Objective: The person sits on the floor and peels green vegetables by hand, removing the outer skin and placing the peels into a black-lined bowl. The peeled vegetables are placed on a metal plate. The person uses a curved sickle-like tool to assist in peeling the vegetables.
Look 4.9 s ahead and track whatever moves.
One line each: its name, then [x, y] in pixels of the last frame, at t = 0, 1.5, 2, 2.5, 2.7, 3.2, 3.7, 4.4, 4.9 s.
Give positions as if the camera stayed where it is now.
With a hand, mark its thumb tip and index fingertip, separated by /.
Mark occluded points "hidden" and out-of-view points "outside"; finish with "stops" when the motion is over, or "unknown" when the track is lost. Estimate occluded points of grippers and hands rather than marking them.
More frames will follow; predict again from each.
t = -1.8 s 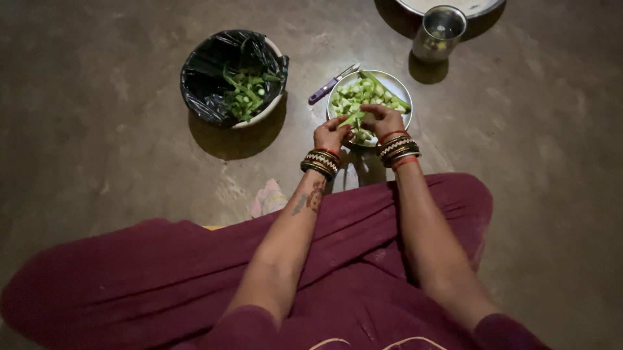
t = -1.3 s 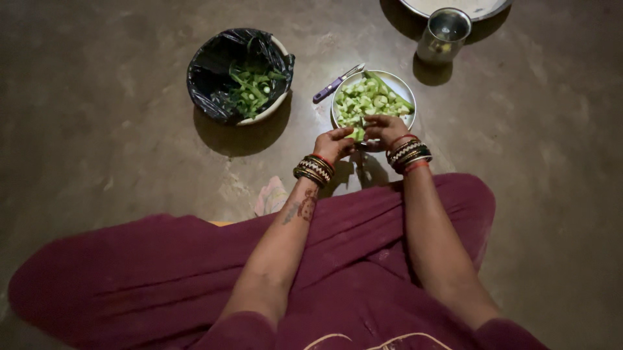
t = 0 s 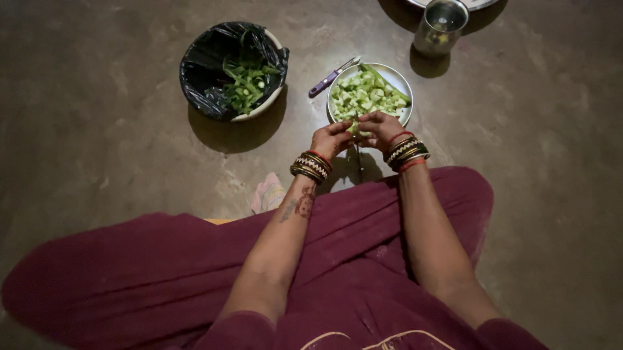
short split green gourd piece: [355, 128] [359, 128] [360, 123] [359, 127] [359, 127] [357, 125] [357, 114] hidden hidden
left hand: [349, 133]/[351, 123] [354, 131]/[355, 123] [353, 127]/[355, 120] [353, 129]/[355, 124] [353, 131]/[353, 124] [353, 129]/[354, 121] [354, 118]/[353, 110] [360, 94]/[364, 88] [370, 86]/[372, 75]
right hand: [362, 126]/[362, 121] [363, 130]/[360, 121] [363, 126]/[360, 117] [364, 129]/[359, 119] [363, 130]/[361, 120] [361, 127]/[358, 119] [362, 117]/[361, 107] [393, 88]/[387, 83] [396, 95]/[405, 89]

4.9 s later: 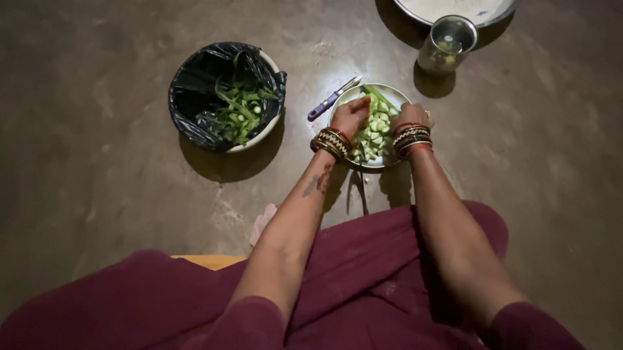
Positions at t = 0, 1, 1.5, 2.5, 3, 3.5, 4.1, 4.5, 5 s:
long peeled green gourd: [382, 99] [393, 92] [368, 95] [333, 128] [307, 135] [274, 143] [293, 153] [313, 164] [329, 174]
left hand: [367, 110]/[370, 99] [362, 104]/[363, 95] [365, 90]/[360, 88] [318, 122]/[324, 116] [296, 128]/[296, 123] [262, 137]/[257, 129] [278, 143]/[288, 135] [305, 155]/[317, 145] [327, 160]/[335, 154]
right hand: [393, 118]/[402, 112] [403, 109]/[413, 102] [385, 115]/[387, 95] [360, 143]/[351, 137] [337, 151]/[334, 148] [307, 133]/[309, 134] [299, 100]/[297, 99] [327, 126]/[324, 123] [353, 150]/[350, 138]

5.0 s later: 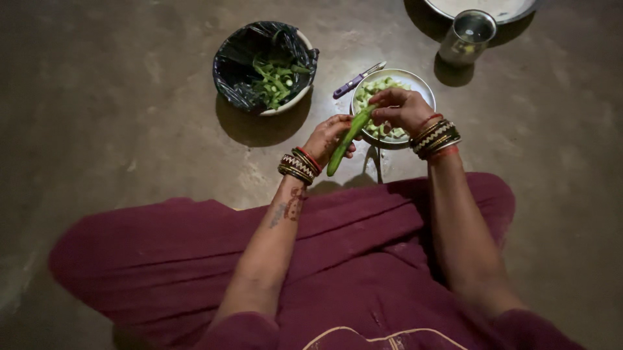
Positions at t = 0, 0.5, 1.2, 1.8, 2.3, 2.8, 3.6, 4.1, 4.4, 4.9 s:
long peeled green gourd: [349, 138] [364, 144] [367, 129] [367, 123] [347, 122] [302, 111] [359, 148] [381, 148] [380, 152] [378, 152]
left hand: [348, 123]/[355, 119] [372, 143]/[372, 143] [367, 135]/[367, 120] [367, 126]/[366, 116] [356, 112]/[358, 110] [293, 94]/[296, 90] [357, 135]/[360, 126] [380, 137]/[384, 131] [378, 141]/[380, 136] [375, 141]/[380, 135]
right hand: [374, 114]/[372, 102] [391, 132]/[386, 127] [385, 126]/[382, 121] [381, 121]/[379, 119] [382, 94]/[382, 94] [317, 60]/[315, 49] [362, 137]/[361, 140] [387, 139]/[385, 134] [385, 143]/[383, 136] [384, 143]/[382, 138]

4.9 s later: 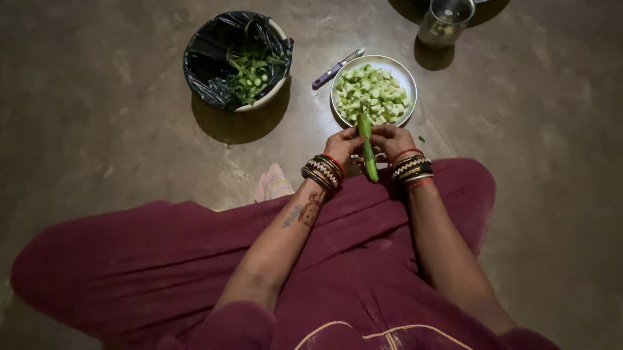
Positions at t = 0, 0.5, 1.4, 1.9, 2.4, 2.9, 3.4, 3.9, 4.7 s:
long peeled green gourd: [367, 147] [368, 148] [366, 120] [364, 131] [365, 142] [365, 143] [362, 128] [362, 117] [363, 107]
left hand: [363, 136]/[368, 129] [363, 138]/[368, 133] [358, 110]/[364, 105] [360, 137]/[363, 134] [363, 150]/[364, 140] [362, 151]/[366, 142] [356, 134]/[360, 127] [356, 126]/[362, 119] [357, 117]/[360, 111]
right hand: [372, 137]/[370, 132] [373, 139]/[370, 134] [371, 109]/[367, 107] [370, 135]/[364, 130] [370, 146]/[365, 141] [369, 146]/[365, 142] [364, 145]/[358, 131] [367, 122]/[363, 117] [368, 115]/[363, 108]

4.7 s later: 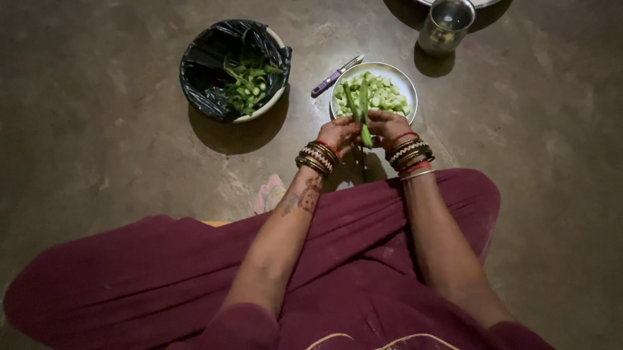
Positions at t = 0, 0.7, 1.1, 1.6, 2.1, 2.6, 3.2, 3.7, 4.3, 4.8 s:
long peeled green gourd: [362, 115] [363, 122] [362, 149] [359, 157] [361, 156] [365, 153] [370, 148] [366, 136] [365, 135] [362, 124]
left hand: [356, 125]/[360, 118] [360, 131]/[362, 121] [359, 159]/[360, 143] [356, 142]/[358, 140] [358, 141]/[359, 135] [358, 142]/[360, 136] [360, 133]/[365, 129] [356, 118]/[360, 113] [358, 135]/[361, 134] [356, 126]/[361, 120]
right hand: [368, 124]/[362, 116] [368, 129]/[368, 117] [368, 141]/[366, 140] [364, 142]/[363, 136] [368, 136]/[366, 130] [370, 135]/[368, 126] [372, 126]/[371, 120] [370, 123]/[367, 113] [369, 134]/[366, 130] [367, 125]/[365, 119]

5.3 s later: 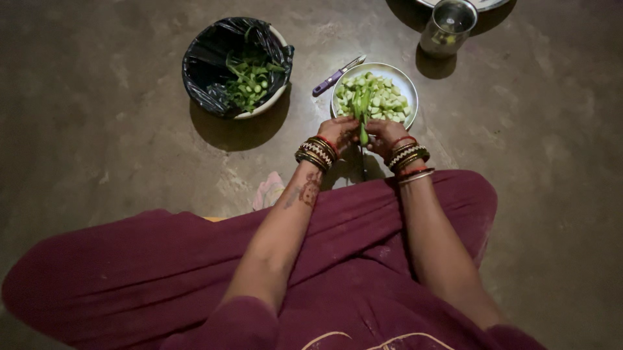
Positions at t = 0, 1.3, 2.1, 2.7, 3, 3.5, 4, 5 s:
long peeled green gourd: [362, 116] [361, 91] [351, 152] [358, 137] [361, 128] [359, 126] [357, 126] [354, 117]
left hand: [356, 121]/[360, 117] [356, 112]/[355, 96] [339, 165]/[348, 145] [361, 149]/[358, 124] [355, 132]/[356, 118] [360, 133]/[358, 116] [357, 132]/[358, 116] [353, 124]/[354, 111]
right hand: [370, 144]/[360, 133] [367, 111]/[365, 101] [365, 133]/[365, 135] [369, 130]/[371, 126] [376, 133]/[373, 118] [372, 129]/[370, 116] [370, 125]/[367, 117] [367, 116]/[364, 111]

